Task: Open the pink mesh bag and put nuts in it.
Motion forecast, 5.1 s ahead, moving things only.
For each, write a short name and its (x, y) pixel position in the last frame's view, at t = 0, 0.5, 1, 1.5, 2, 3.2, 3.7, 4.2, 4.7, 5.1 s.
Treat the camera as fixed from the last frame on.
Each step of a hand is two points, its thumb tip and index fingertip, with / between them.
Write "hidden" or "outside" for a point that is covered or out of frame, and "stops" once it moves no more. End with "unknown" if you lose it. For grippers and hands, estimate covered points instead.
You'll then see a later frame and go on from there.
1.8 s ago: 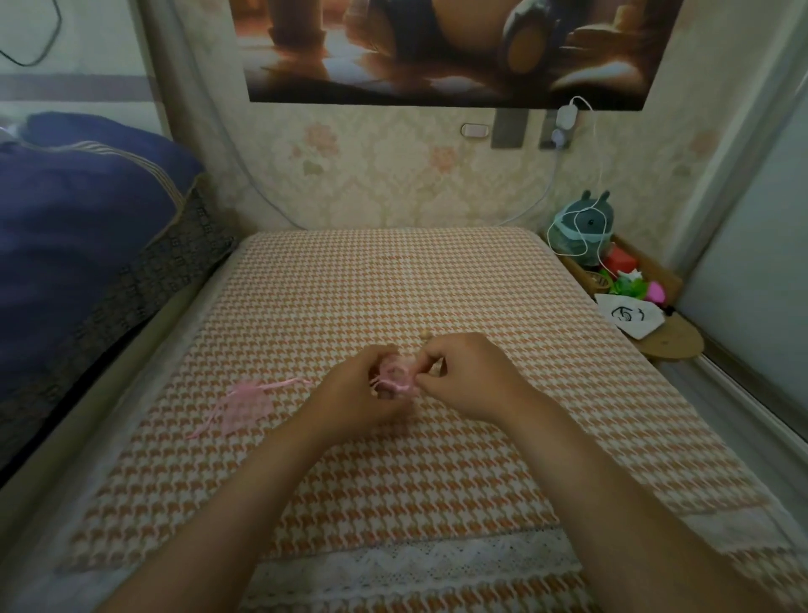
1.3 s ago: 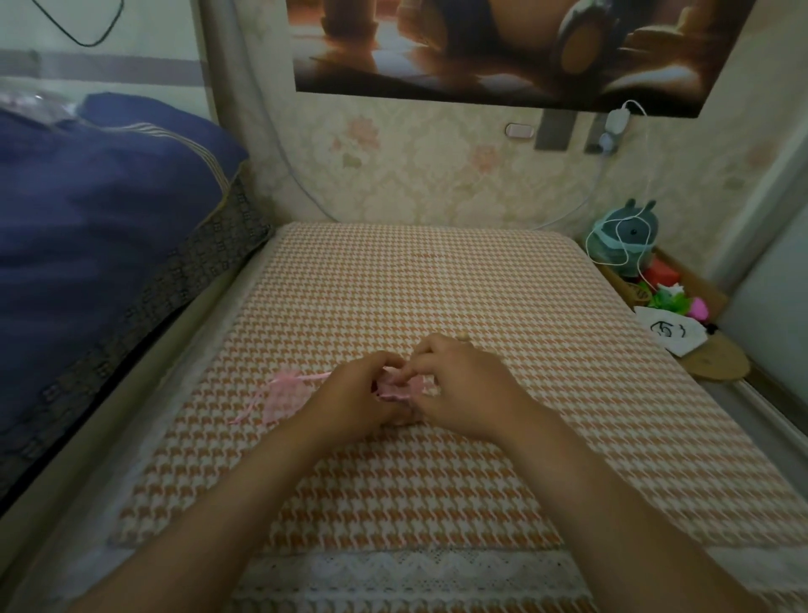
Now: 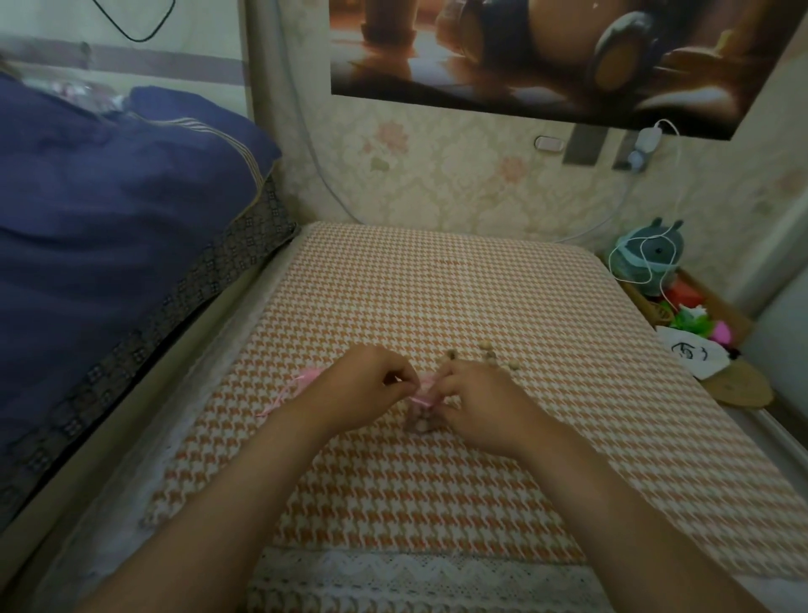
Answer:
small brown nut: hidden hidden (463, 384) (450, 359) (427, 368) hidden hidden hidden hidden hidden
small brown nut: hidden hidden hidden hidden hidden (485, 392) (478, 386) (429, 367) hidden hidden
left hand: (415, 386)/(419, 387) (423, 371)/(422, 382) (424, 385)/(435, 376) (416, 380)/(431, 371) (408, 377)/(431, 368) (416, 391)/(446, 368) (424, 380)/(432, 379) (414, 374)/(425, 378) (412, 376)/(428, 368) (434, 422)/(430, 364)
right hand: (428, 401)/(419, 398) (480, 357)/(460, 352) (462, 376)/(455, 373) (452, 356)/(450, 350) (430, 370)/(422, 370) (483, 348)/(468, 349) (482, 384)/(471, 383) (426, 368)/(427, 364) (429, 366)/(423, 370) (428, 391)/(413, 381)

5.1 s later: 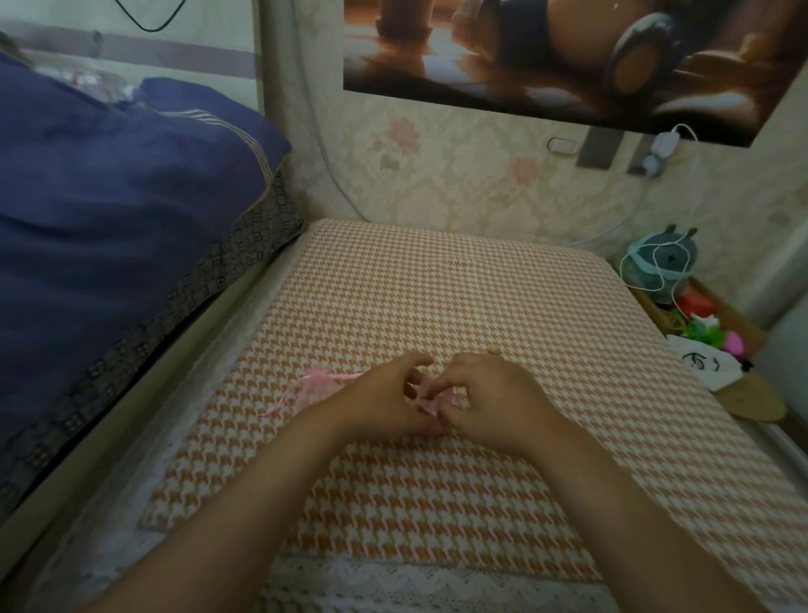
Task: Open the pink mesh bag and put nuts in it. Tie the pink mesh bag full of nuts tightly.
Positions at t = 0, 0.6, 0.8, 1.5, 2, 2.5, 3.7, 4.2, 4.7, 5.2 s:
pink mesh drawstring bag: (433, 404) (434, 405) (435, 406) (432, 409) (432, 408) (426, 401) (431, 430) (440, 428) (437, 425) (433, 408)
left hand: (442, 429)/(438, 368) (446, 411)/(445, 394) (448, 409)/(442, 394) (425, 409)/(422, 400) (391, 375)/(384, 398) (373, 367)/(373, 391) (440, 378)/(440, 403) (435, 372)/(439, 394) (442, 429)/(431, 407) (437, 410)/(412, 411)
right hand: (436, 396)/(421, 385) (445, 390)/(428, 383) (442, 391)/(427, 389) (448, 400)/(441, 403) (474, 393)/(473, 407) (486, 396)/(484, 411) (446, 367)/(442, 382) (432, 375)/(430, 396) (439, 393)/(439, 399) (454, 396)/(452, 402)

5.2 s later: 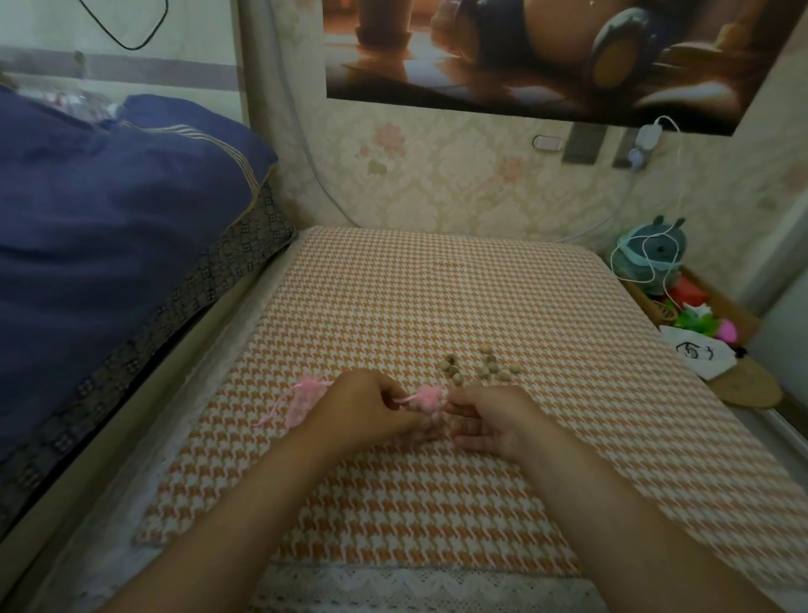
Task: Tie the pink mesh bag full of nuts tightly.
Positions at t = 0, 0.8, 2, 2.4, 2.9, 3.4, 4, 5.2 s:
left hand: (427, 413)/(403, 415) (405, 397)/(405, 381) (417, 379)/(418, 355) (428, 388)/(428, 348) (427, 387)/(435, 373) (439, 390)/(443, 390) (422, 388)/(425, 389) (417, 391)/(421, 395)
right hand: (445, 398)/(443, 404) (422, 401)/(416, 397) (425, 387)/(414, 378) (430, 387)/(422, 388) (439, 381)/(433, 378) (438, 401)/(433, 405) (426, 388)/(428, 401) (439, 388)/(433, 402)

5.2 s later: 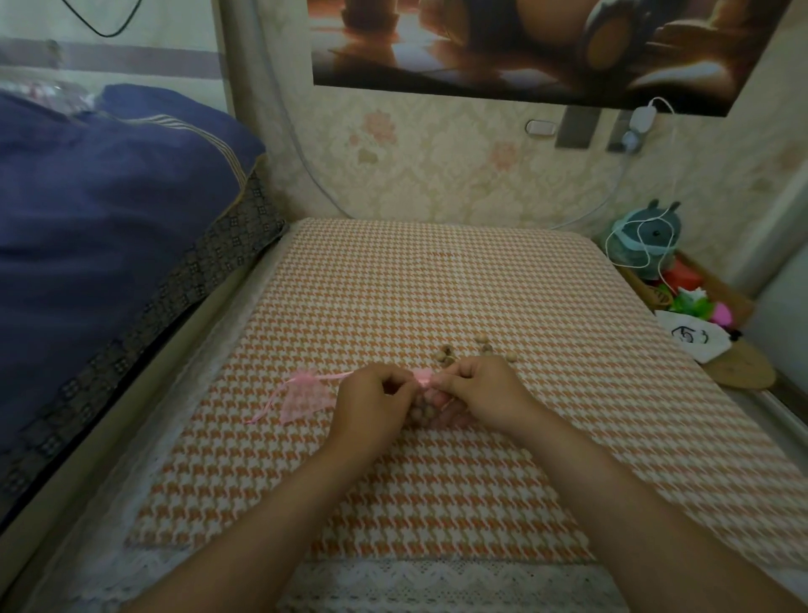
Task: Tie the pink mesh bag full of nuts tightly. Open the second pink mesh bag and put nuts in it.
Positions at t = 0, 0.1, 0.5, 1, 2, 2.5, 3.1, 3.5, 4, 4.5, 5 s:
pink mesh drawstring bag: (425, 399) (426, 401) (423, 401) (424, 401) (422, 405) (427, 393) (244, 373) (248, 385) (248, 394) stops
pink mesh drawstring bag: (304, 396) (304, 396) (304, 396) (304, 396) (304, 396) (304, 396) (292, 397) (293, 398) (343, 374) (416, 389) (432, 394)
left hand: (413, 382)/(417, 387) (407, 385)/(411, 392) (401, 383)/(403, 394) (409, 378)/(408, 395) (391, 388)/(391, 401) (432, 412)/(422, 381) (257, 387)/(258, 364) (247, 378)/(245, 372) (357, 369)/(349, 346) (421, 376)/(417, 377) (434, 359)/(426, 357)
right hand: (435, 379)/(429, 393) (441, 379)/(437, 393) (437, 382)/(436, 396) (441, 375)/(443, 388) (449, 391)/(457, 405) (438, 407)/(435, 406) (314, 389)/(305, 361) (305, 408)/(299, 399) (367, 387)/(333, 367) (436, 350)/(425, 367) (442, 378)/(438, 386)

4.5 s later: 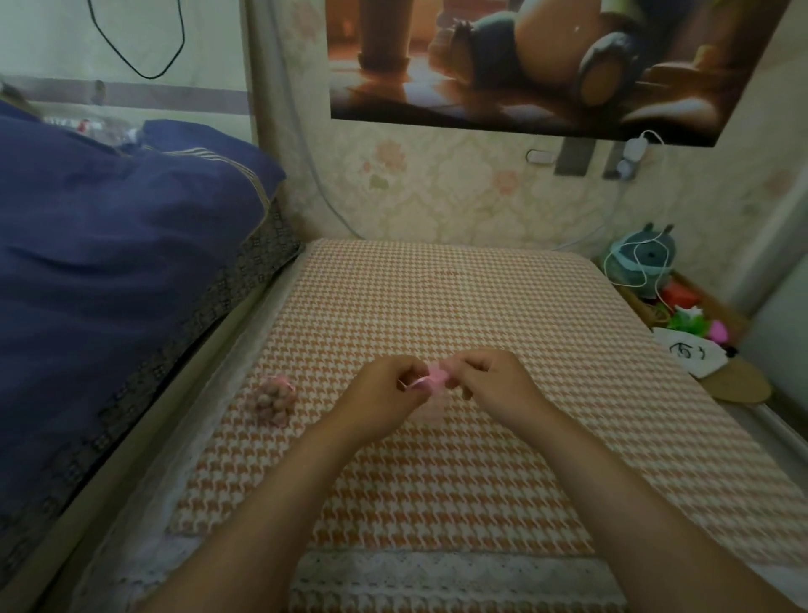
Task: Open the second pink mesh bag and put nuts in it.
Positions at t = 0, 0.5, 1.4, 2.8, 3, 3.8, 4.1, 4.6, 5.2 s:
pink mesh drawstring bag: (429, 394) (444, 398) (439, 406) (431, 450) (432, 451) (455, 429) (460, 387) (470, 397) (465, 398)
small brown nut: hidden hidden hidden hidden hidden hidden (518, 385) (502, 372) (469, 414)
left hand: (433, 383)/(429, 384) (445, 367)/(438, 365) (414, 387)/(430, 380) (438, 420)/(432, 425) (437, 420)/(421, 425) (454, 378)/(436, 405) (442, 357)/(438, 378) (456, 383)/(457, 379) (458, 379)/(458, 369)
right hand: (447, 359)/(437, 374) (452, 385)/(448, 392) (444, 393)/(447, 388) (435, 435)/(452, 432) (436, 430)/(450, 430) (486, 396)/(475, 382) (524, 390)/(512, 383) (502, 373)/(499, 369) (477, 357)/(470, 351)

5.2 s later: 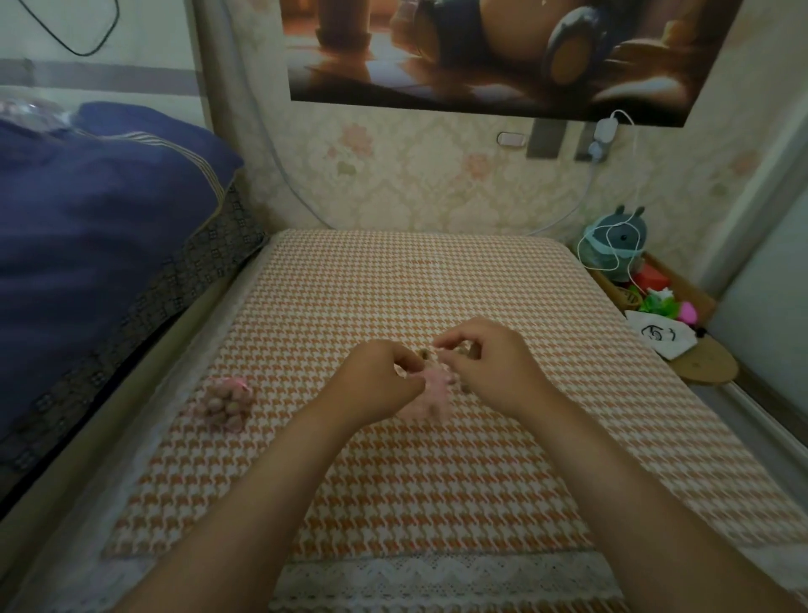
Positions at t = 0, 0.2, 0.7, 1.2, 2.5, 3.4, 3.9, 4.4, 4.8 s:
pink mesh drawstring bag: (428, 393) (414, 389) (422, 381) (417, 382) (450, 368) (510, 347) (448, 376) (396, 395) (396, 400)
pile of small brown nuts: (454, 370) (454, 370) (454, 370) (454, 370) hidden (481, 362) (386, 384) (363, 398) (341, 411)
small brown nut: (434, 409) (418, 407) (421, 398) (419, 397) hidden hidden hidden hidden hidden
left hand: (422, 374)/(423, 363) (409, 349)/(403, 369) (409, 351)/(421, 355) (410, 353)/(426, 355) (420, 332)/(430, 321) (496, 365)/(482, 372) (396, 382)/(402, 379) (370, 381)/(370, 382) (391, 340)/(391, 331)
right hand: (440, 349)/(433, 343) (479, 347)/(463, 342) (464, 338)/(450, 336) (455, 340)/(446, 341) (472, 349)/(459, 350) (538, 335)/(525, 335) (474, 359)/(458, 360) (422, 375)/(407, 379) (412, 378)/(404, 380)

